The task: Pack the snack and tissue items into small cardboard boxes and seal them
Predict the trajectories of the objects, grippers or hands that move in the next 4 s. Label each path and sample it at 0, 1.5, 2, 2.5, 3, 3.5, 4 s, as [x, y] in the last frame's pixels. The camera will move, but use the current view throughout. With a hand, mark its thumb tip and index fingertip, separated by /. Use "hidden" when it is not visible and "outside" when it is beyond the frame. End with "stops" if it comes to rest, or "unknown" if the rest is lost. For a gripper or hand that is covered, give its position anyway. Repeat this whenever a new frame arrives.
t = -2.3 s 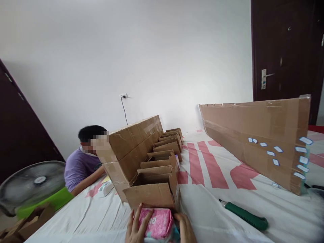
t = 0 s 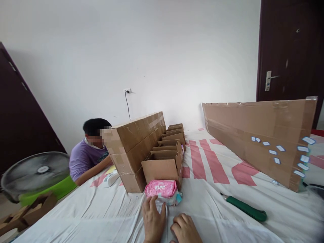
left hand: [162, 203]/[159, 197] [165, 206]/[166, 207] stops

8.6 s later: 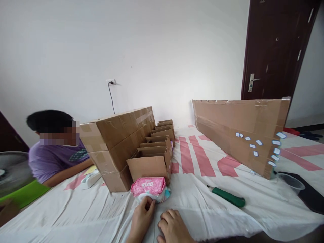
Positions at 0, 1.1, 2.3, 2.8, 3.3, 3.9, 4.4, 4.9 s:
small white label sticker: [253, 172] [253, 172] hidden hidden [251, 171] [245, 170] [201, 195] [192, 210]
left hand: [155, 200]/[152, 208] [153, 206]/[150, 211] [155, 207]/[153, 211] [155, 207]/[153, 212] [154, 207]/[152, 211] [155, 206]/[152, 211] [186, 208]/[184, 205] [194, 216]/[190, 214]
right hand: [156, 242]/[159, 229] outside/[158, 234] [243, 174]/[240, 171] [248, 170]/[250, 169] [247, 168]/[248, 168] [241, 167]/[243, 169] [204, 193]/[203, 192] [195, 208]/[194, 208]

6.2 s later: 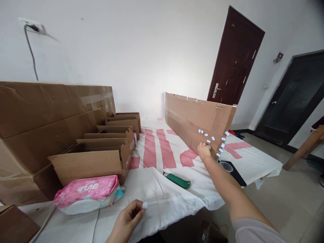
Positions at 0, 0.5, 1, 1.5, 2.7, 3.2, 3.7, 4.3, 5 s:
small taped cardboard box: [16, 226] [16, 226] [16, 226] [16, 226] [16, 226] outside outside [98, 239] outside
green utility knife: [177, 180] [177, 180] [177, 180] [177, 180] [177, 180] [177, 180] [177, 180] [162, 186] hidden
small white label sticker: [145, 205] [142, 206] [144, 210] hidden hidden hidden [213, 155] stops
left hand: [147, 208]/[141, 215] [145, 208]/[144, 210] [144, 210]/[145, 211] [145, 208]/[146, 209] outside/[104, 241] outside [15, 229]/[33, 217] [92, 208]/[105, 196] [83, 218]/[96, 189]
right hand: [198, 151]/[199, 147] [154, 191]/[152, 191] [147, 205]/[147, 206] [203, 156]/[202, 157] [144, 221]/[140, 206] [144, 221]/[140, 207] [144, 221]/[140, 207] [175, 175]/[171, 169] [118, 192]/[104, 193]

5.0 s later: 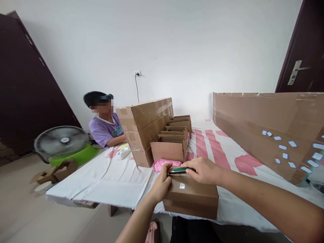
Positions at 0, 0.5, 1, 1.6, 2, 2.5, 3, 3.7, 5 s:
small taped cardboard box: [191, 194] [190, 191] [191, 195] [190, 191] [190, 191] [191, 192] [190, 191] [190, 194] [186, 186]
green utility knife: [183, 170] [208, 173] [184, 174] [234, 168] [233, 186] hidden hidden hidden [236, 186]
right hand: [188, 170]/[180, 168] [211, 173]/[201, 173] [188, 174]/[181, 171] [238, 168]/[230, 165] [239, 190]/[231, 181] [191, 174]/[183, 167] [188, 178]/[183, 172] [187, 171]/[183, 171] [259, 201]/[270, 208]

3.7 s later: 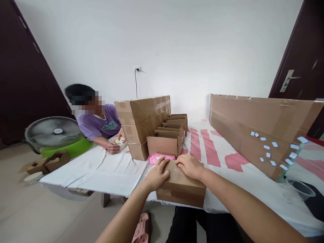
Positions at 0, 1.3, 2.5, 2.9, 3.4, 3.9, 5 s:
small taped cardboard box: [181, 184] [178, 175] [175, 181] [176, 183] [176, 182] [176, 181] [178, 177]
left hand: [167, 170]/[170, 159] [168, 170]/[172, 159] [163, 168]/[165, 166] [162, 169]/[168, 167] [162, 169]/[169, 167] stops
right hand: [180, 163]/[176, 164] [240, 191]/[249, 197] [178, 177]/[177, 178] [176, 175]/[177, 175] [176, 174]/[177, 179] [175, 174]/[177, 177] [241, 201]/[238, 205]

